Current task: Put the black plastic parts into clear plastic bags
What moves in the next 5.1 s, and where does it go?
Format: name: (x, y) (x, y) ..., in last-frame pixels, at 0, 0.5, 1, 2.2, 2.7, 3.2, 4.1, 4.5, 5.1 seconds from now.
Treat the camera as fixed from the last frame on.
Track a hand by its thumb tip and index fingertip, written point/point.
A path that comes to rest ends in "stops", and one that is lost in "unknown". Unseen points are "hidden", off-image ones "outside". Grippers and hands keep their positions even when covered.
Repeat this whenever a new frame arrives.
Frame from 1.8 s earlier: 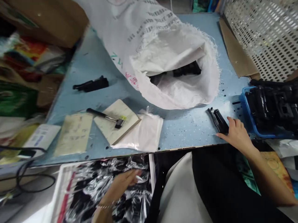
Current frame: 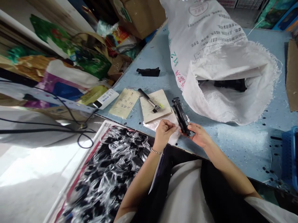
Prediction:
black plastic part: (181, 116) (207, 127) (193, 127) hidden hidden hidden hidden hidden hidden
black plastic part: hidden hidden hidden hidden hidden hidden hidden (220, 97) (235, 103)
black plastic part: hidden hidden hidden hidden hidden hidden hidden (237, 92) (244, 96)
clear plastic bag: (171, 129) (177, 122) (191, 124) hidden hidden hidden hidden hidden hidden
left hand: (175, 128)/(171, 126) (176, 126)/(179, 122) (188, 144)/(198, 132) unknown
right hand: (187, 126)/(185, 127) (211, 137)/(201, 137) (197, 131)/(196, 129) (190, 136)/(190, 136) (188, 137)/(190, 136) (202, 135)/(199, 135) (226, 84)/(231, 82) (226, 104)/(224, 99) (238, 118)/(234, 110)

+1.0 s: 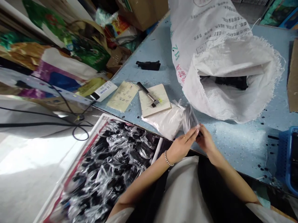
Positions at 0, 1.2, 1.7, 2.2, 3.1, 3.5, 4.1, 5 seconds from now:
black plastic part: hidden hidden hidden hidden hidden hidden (260, 121) (236, 128)
black plastic part: hidden hidden hidden hidden hidden (221, 94) (236, 100) (236, 100)
black plastic part: hidden hidden hidden hidden hidden (239, 90) (246, 93) (246, 93)
right hand: (196, 127)/(195, 126) (188, 132)/(189, 132) (187, 133)/(188, 132) (200, 132)/(198, 131) (228, 81)/(233, 79) (227, 101)/(225, 97) (238, 116)/(234, 107) (215, 143)/(216, 143)

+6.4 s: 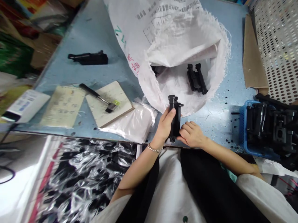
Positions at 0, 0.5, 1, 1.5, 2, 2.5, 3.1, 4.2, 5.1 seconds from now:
black plastic part: (175, 118) (161, 121) stops
black plastic part: (192, 77) (192, 77) (179, 120) (180, 115) (189, 125) hidden hidden hidden (187, 123)
black plastic part: (201, 79) (201, 79) (201, 79) (201, 79) (201, 78) (197, 118) (193, 115) (193, 118) (205, 122)
left hand: (172, 108)/(178, 112) (162, 112)/(161, 109) (183, 112)/(185, 110) (179, 108)/(182, 112) (190, 119)/(191, 108) (196, 113)/(196, 114) (194, 113)/(193, 110) (195, 115)/(192, 111) unknown
right hand: (176, 137)/(180, 134) (195, 82)/(197, 82) (191, 113)/(190, 109) (182, 138)/(186, 134) (203, 83)/(202, 82) (201, 104)/(200, 105) (196, 130)/(195, 135) (198, 132)/(199, 139) (206, 134)/(206, 145)

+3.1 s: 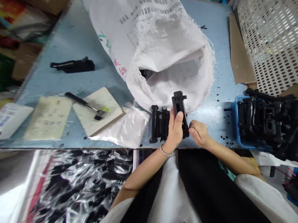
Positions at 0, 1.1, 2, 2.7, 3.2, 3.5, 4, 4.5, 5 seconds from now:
black plastic part: (180, 114) (180, 116) (196, 119) (190, 117) stops
black plastic part: hidden hidden hidden hidden (184, 114) (180, 126) (177, 121) (184, 140) (154, 118)
right hand: (187, 129)/(188, 134) (189, 130)/(192, 138) (198, 132)/(200, 142) (200, 124)/(201, 129) (190, 110)/(189, 95) (190, 117)/(190, 108) (180, 139)/(182, 137) (193, 145)/(189, 133) (158, 131)/(155, 130)

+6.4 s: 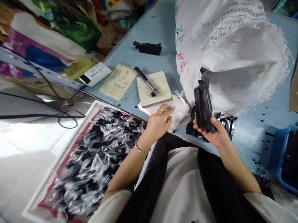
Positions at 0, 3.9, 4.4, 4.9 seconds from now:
white woven sack: (226, 53) (226, 53) (226, 53) (210, 45)
right hand: (210, 118)/(197, 118) (217, 145)/(219, 140) (236, 136)/(233, 131) (243, 110)/(243, 107)

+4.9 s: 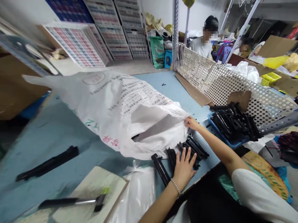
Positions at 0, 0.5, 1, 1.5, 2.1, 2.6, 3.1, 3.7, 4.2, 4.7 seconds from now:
black plastic part: (172, 158) (178, 145) (181, 158) stops
black plastic part: (161, 170) (161, 170) (159, 169) (174, 177) (178, 169) (168, 164) (144, 179) (161, 158) (174, 156) (174, 185)
black plastic part: (188, 155) (192, 146) (191, 142) stops
black plastic part: (197, 147) (199, 141) (197, 134) (201, 135) stops
clear plastic bag: hidden hidden hidden hidden (135, 198) (139, 194) (129, 205) (141, 192) (137, 197) (139, 195)
white woven sack: (126, 113) (140, 112) stops
left hand: (197, 170)/(196, 153) (193, 158)/(193, 146) (165, 175)/(155, 166) (179, 187)/(165, 178) (155, 194)/(154, 189) (136, 196)/(135, 198) (142, 195)/(143, 199) (147, 186)/(147, 188) (153, 184)/(153, 174) (156, 195)/(151, 175)
right hand: (186, 124)/(184, 123) (193, 134)/(189, 129) (198, 149)/(192, 144) (185, 191)/(178, 181) (185, 192)/(179, 183) (176, 179)/(172, 176) (154, 190)/(149, 192) (167, 174)/(163, 172) (182, 171)/(175, 171) (184, 178)/(182, 200)

